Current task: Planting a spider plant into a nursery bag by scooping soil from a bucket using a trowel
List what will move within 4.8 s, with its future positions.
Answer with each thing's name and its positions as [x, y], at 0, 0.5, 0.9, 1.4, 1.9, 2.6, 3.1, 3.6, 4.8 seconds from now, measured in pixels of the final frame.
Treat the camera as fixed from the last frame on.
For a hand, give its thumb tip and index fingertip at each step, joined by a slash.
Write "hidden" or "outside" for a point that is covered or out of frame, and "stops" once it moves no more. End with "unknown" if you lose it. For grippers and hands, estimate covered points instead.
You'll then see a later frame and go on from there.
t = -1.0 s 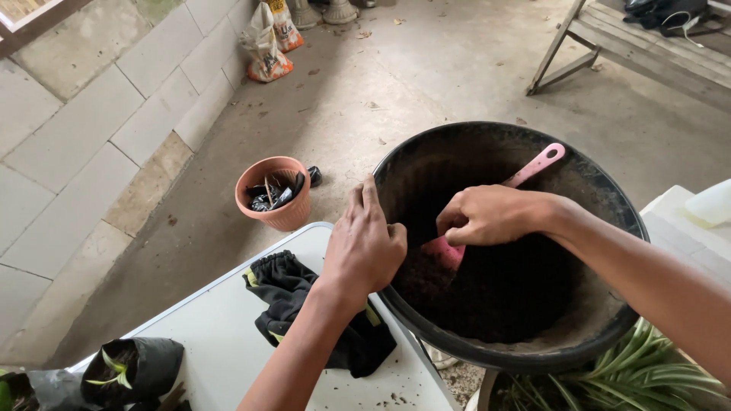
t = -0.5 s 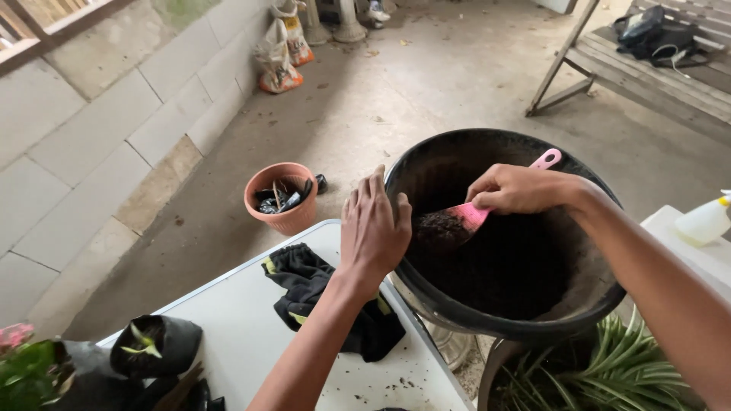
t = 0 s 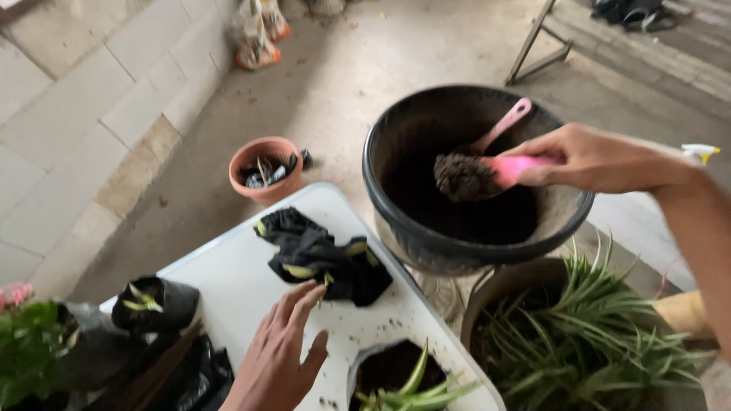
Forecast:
pink trowel: [500, 174] [481, 335] [478, 321] [465, 356] [437, 366] [455, 359] [450, 405] [427, 371] [433, 395]
spider plant with striped leaves: [409, 392] [409, 392] [374, 385] [355, 363] [340, 363] [343, 368] [354, 354] [364, 364] [357, 362]
left hand: [328, 334]/[328, 288] outside/[368, 372] [374, 388]/[383, 378] [391, 367]/[387, 357] [382, 373]/[378, 356] [368, 369]/[370, 379] [385, 367]/[366, 381] [378, 379]/[372, 384] [386, 370]/[366, 387]
right hand: [517, 179]/[496, 171] [505, 350]/[470, 302] [494, 337]/[475, 296] [485, 374]/[468, 338] [469, 393]/[451, 375] [483, 383]/[469, 349] outside/[466, 396] [478, 387]/[441, 348] outside/[438, 376]

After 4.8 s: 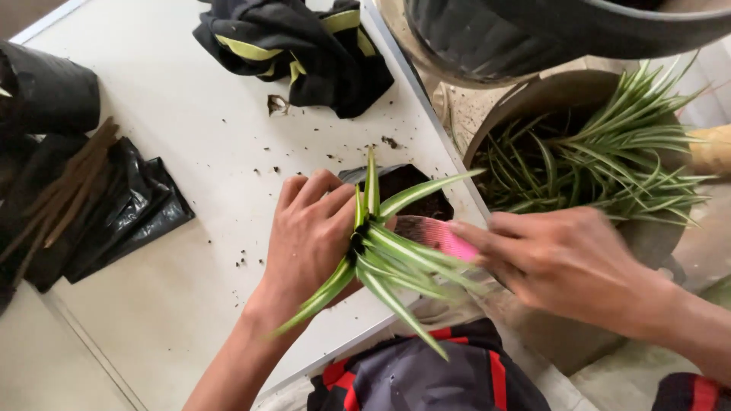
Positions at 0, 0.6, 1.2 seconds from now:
pink trowel: [443, 239] [424, 186] [453, 218]
right hand: [492, 260]/[456, 219] [474, 194]/[440, 167] [493, 236]/[457, 193]

